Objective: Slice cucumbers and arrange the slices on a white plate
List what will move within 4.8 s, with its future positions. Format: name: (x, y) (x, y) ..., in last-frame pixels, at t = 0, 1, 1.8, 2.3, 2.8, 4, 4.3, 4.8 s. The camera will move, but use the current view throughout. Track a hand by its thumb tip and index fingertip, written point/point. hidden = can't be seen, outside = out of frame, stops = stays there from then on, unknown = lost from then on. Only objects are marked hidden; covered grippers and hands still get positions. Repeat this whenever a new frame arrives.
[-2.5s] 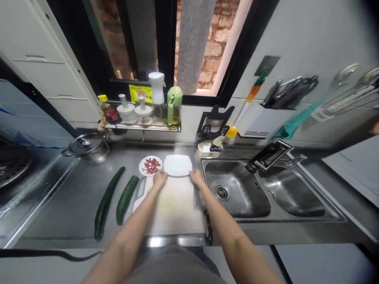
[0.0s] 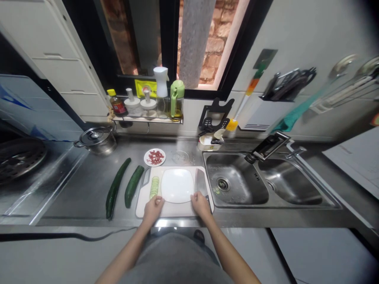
thin cucumber slice: hidden (153, 198) (173, 184) (173, 181) (174, 180) (175, 177) stops
left hand: (162, 199)/(161, 200) (150, 198)/(150, 200) (172, 184)/(169, 184) (171, 179)/(169, 179) (172, 175)/(174, 178) (174, 177)/(174, 173) stops
right hand: (193, 195)/(194, 197) (194, 195)/(192, 195) (178, 183)/(175, 179) (176, 179)/(175, 181) (177, 179)/(176, 181) (179, 177)/(178, 180) (180, 176)/(178, 179) (179, 181)/(178, 180)

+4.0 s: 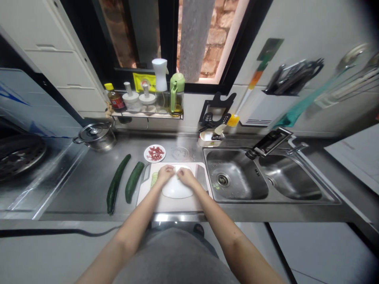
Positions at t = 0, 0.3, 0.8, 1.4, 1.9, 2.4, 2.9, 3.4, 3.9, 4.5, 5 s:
left hand: (175, 173)/(174, 169) (173, 173)/(174, 171) (173, 172)/(174, 170) (174, 171)/(175, 168) (175, 170)/(175, 169) (175, 170)/(175, 169) (175, 170)/(175, 168) (175, 169)/(175, 168) (170, 172)/(171, 169) (150, 195)/(148, 191) (152, 192)/(149, 191)
right hand: (179, 173)/(178, 176) (180, 172)/(179, 175) (179, 176)/(178, 175) (179, 175)/(178, 175) (179, 175)/(178, 174) (179, 175)/(177, 172) (179, 175)/(176, 172) (178, 175)/(177, 174) (180, 175)/(179, 174) (189, 185)/(186, 183) (188, 187)/(184, 185)

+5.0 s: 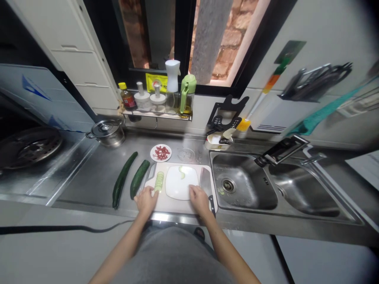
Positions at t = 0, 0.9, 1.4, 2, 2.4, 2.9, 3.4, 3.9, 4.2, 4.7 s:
thin cucumber slice: (155, 192) (171, 183) (179, 178) (178, 178) (178, 176) (178, 174) (177, 172) (178, 173) stops
left hand: (156, 191)/(153, 190) (171, 181)/(167, 180) (177, 179)/(174, 176) (177, 176)/(177, 173) (178, 176)/(175, 167) (179, 176)/(177, 166) (179, 176)/(177, 166) (179, 175)/(176, 171) stops
right hand: (192, 189)/(188, 187) (190, 184)/(187, 181) (181, 176)/(179, 178) (182, 178)/(180, 179) (182, 179)/(180, 179) (182, 178)/(180, 180) (182, 177)/(182, 180) (183, 175)/(183, 177) (187, 172)/(185, 173) (187, 171)/(185, 172)

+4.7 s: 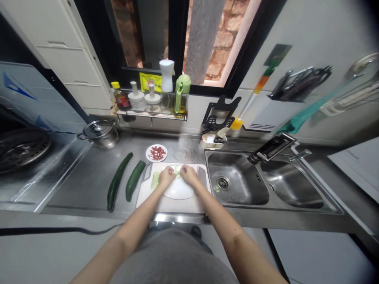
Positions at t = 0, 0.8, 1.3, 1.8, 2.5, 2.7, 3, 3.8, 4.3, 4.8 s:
right hand: (183, 171)/(181, 171) (183, 170)/(181, 170) (183, 169)/(181, 169) (182, 169)/(181, 169) (184, 171)/(184, 171) (184, 171)/(184, 171) (184, 171)/(184, 171) (181, 174)/(179, 174) (182, 175)/(180, 173) (190, 182)/(187, 181)

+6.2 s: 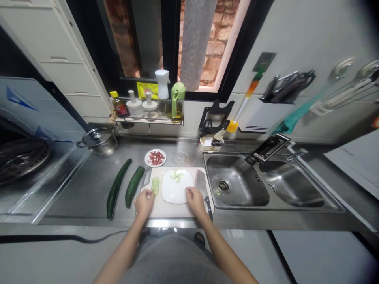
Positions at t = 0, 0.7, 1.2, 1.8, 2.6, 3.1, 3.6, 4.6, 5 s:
thin cucumber slice: (153, 192) (167, 186) (171, 182) (173, 183) (175, 179) (178, 180) (182, 184) (186, 186) (187, 186)
left hand: (152, 193)/(151, 194) (166, 184)/(165, 182) (170, 183)/(167, 179) (172, 181)/(171, 177) (176, 182)/(172, 173) (180, 183)/(177, 175) (182, 186)/(183, 179) (183, 189)/(188, 186) (184, 188)/(188, 185)
right hand: (189, 190)/(185, 191) (179, 183)/(177, 181) (174, 181)/(173, 183) (175, 184)/(173, 185) (179, 183)/(178, 185) (183, 184)/(181, 187) (188, 188)/(187, 190) (190, 191)/(188, 188) (190, 190)/(190, 188)

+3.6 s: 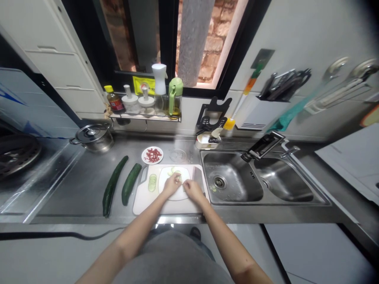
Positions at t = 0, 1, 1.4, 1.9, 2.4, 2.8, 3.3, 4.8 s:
left hand: (179, 182)/(180, 175) (180, 185)/(185, 183) (181, 184)/(185, 182) (181, 185)/(185, 182) (181, 185)/(185, 182) (181, 185)/(185, 182) (181, 185)/(185, 182) (149, 191)/(147, 186)
right hand: (185, 185)/(184, 186) (187, 188)/(185, 185) (187, 186)/(187, 184) (186, 187)/(186, 185) (186, 187)/(186, 184) (186, 187)/(186, 184) (186, 187)/(186, 184) (193, 186)/(191, 181)

